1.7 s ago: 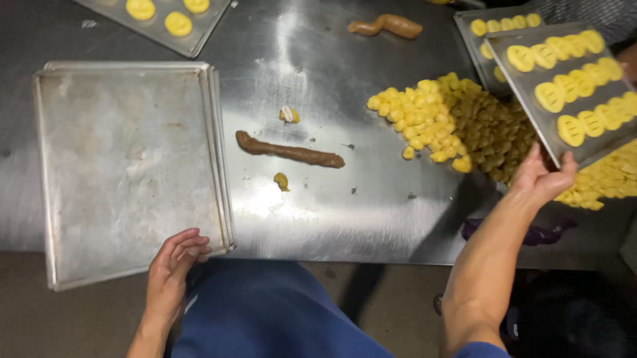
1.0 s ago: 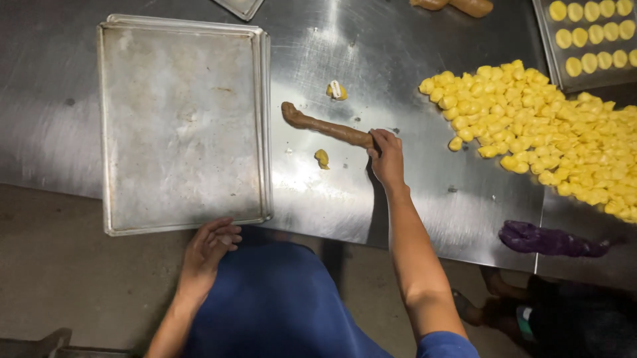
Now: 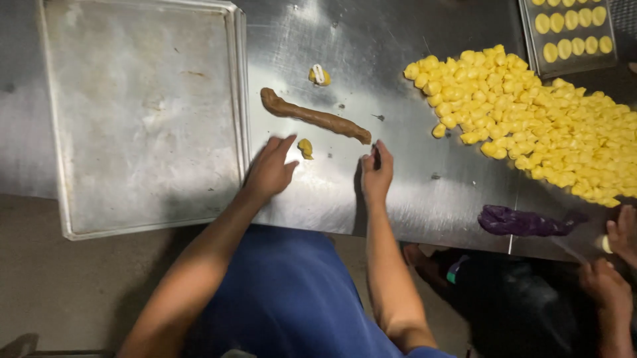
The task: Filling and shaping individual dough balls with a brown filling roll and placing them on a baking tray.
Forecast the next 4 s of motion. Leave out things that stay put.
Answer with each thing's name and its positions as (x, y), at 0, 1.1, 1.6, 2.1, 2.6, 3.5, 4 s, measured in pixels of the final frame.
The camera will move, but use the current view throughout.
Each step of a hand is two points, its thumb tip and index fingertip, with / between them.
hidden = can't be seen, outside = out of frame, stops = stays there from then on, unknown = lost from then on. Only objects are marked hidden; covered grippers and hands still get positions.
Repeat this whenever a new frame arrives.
brown filling roll: (315, 117) (315, 117) (327, 113) (321, 117) stops
yellow dough ball: (306, 148) (329, 191) (290, 202) (284, 190) (325, 195) (328, 202) (345, 198)
left hand: (296, 162)/(293, 136) (323, 186)/(330, 183) (286, 200)/(295, 198) (288, 198)/(289, 182) (316, 193)/(327, 188) (325, 204)/(332, 188) (340, 198)/(339, 163)
right hand: (366, 156)/(377, 142) (330, 192)/(328, 184) (377, 135)/(383, 128) (393, 146)/(396, 145) (334, 204)/(338, 188) (334, 206)/(337, 189) (343, 210)/(345, 192)

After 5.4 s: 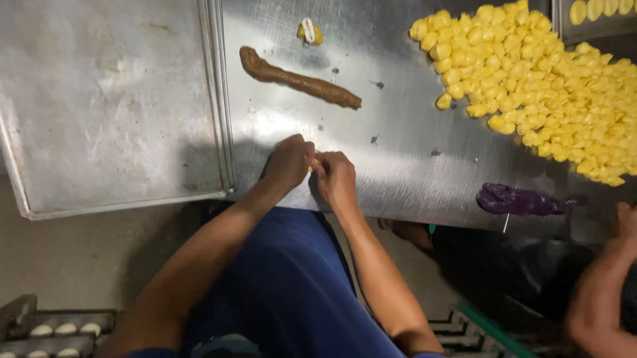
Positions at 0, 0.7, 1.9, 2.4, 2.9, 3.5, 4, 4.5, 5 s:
yellow dough ball: (312, 162) (303, 154) outside hidden hidden hidden outside outside hidden
yellow dough ball: hidden hidden hidden hidden (443, 88) (412, 99) (309, 164) (302, 174) (257, 167)
left hand: (312, 159)/(305, 163) (297, 166)/(300, 152) outside unknown
right hand: (314, 161)/(313, 154) (315, 114)/(326, 87) (336, 194)/(340, 182) (335, 297)/(340, 290) (434, 181)/(434, 181) (404, 95)/(419, 99) (307, 176)/(308, 150) (311, 169)/(305, 172) (356, 117)/(374, 96)

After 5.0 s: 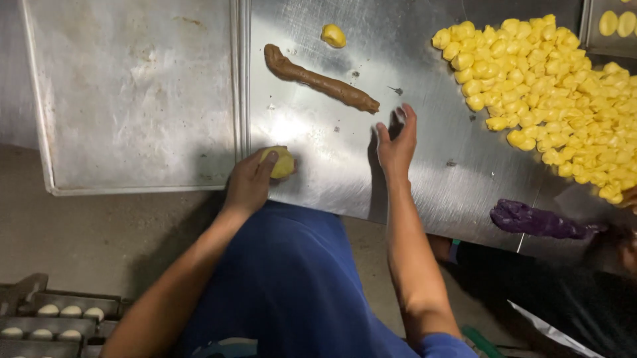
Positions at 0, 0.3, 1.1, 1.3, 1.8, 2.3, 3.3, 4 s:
yellow dough ball: (279, 162) (280, 180) (307, 154) (308, 157) (309, 166) (316, 177) (332, 171) (320, 160)
piece of brown filling: hidden hidden (349, 151) (322, 162) (316, 168) hidden hidden hidden
left hand: (273, 153)/(287, 154) (278, 173)/(287, 171) (308, 151)/(314, 137) (306, 157)/(321, 143) (314, 167)/(328, 149) (313, 176)/(318, 144) (326, 170)/(328, 167) (317, 152)/(314, 155)
right hand: (376, 125)/(396, 107) (366, 108)/(374, 98) (344, 164)/(355, 138) (323, 172)/(329, 152) (324, 174)/(333, 143) (320, 183)/(324, 167) (329, 167)/(331, 160) (326, 161)/(326, 156)

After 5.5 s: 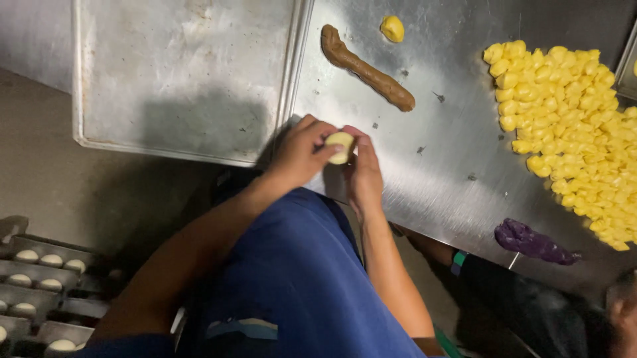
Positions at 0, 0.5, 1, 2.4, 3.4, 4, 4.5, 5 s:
yellow dough ball: (339, 147) (281, 62) outside outside stops
yellow dough ball: hidden hidden hidden hidden (421, 114) (352, 151) (346, 152) (322, 150)
right hand: (364, 141)/(347, 131) (370, 159)/(354, 153) (399, 182)/(383, 175) (505, 134)/(527, 128) (429, 123)/(428, 109) (350, 155)/(347, 146) (353, 146)/(348, 148) (407, 121)/(433, 99)

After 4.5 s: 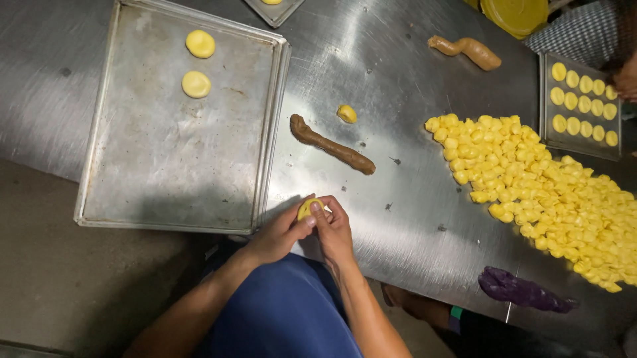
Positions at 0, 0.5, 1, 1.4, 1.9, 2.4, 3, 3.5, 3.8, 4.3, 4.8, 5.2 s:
yellow dough ball: (310, 210) (289, 210) (286, 208) (281, 203) (298, 211) (303, 215) (314, 223) (313, 223) (317, 220) (315, 216) stops
left hand: (312, 218)/(321, 200) (287, 205)/(297, 202) (285, 204)/(288, 201) (283, 201)/(285, 198) (297, 201)/(309, 202) (303, 215)/(312, 205) (310, 221)/(321, 208) (309, 223)/(312, 204) (307, 227)/(308, 214) (315, 218)/(321, 207) (310, 213)/(312, 210) (312, 206)/(310, 210)
right hand: (314, 205)/(311, 207) (364, 178)/(382, 158) (369, 175)/(377, 166) (382, 182)/(383, 178) (307, 216)/(312, 202) (309, 223)/(307, 210) (317, 221)/(321, 213) (312, 230)/(315, 213) (322, 221)/(322, 212) (321, 219)/(322, 209) stops

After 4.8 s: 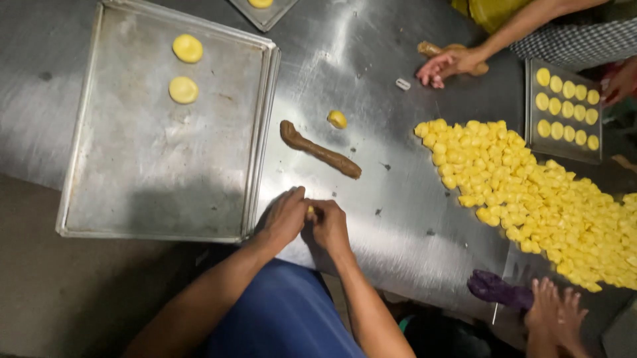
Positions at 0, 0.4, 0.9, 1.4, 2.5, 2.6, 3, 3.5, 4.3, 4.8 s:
yellow dough ball: (183, 89) (183, 89) (183, 89) (183, 89) (183, 89) (183, 89) (183, 89) (195, 88) (207, 89) (207, 89)
yellow dough ball: (311, 212) (308, 213) (310, 209) (307, 210) (185, 130) (187, 129) (190, 127) (188, 127) (200, 123) (203, 115)
left hand: (300, 213)/(302, 209) (302, 206)/(300, 210) (298, 207)/(300, 198) (298, 218)/(299, 205) (182, 128)/(177, 116) (184, 125)/(178, 113) (186, 123)/(177, 104) (182, 82)/(181, 75) (191, 120)/(187, 107) (213, 152)/(199, 113)
right hand: (314, 214)/(310, 207) (313, 214)/(312, 209) (339, 195)/(335, 189) (311, 179)/(321, 158) (305, 203)/(297, 202) (305, 203)/(296, 203) (291, 204)/(282, 204) (287, 208)/(276, 209) (288, 208)/(277, 208) (379, 218)/(372, 215)

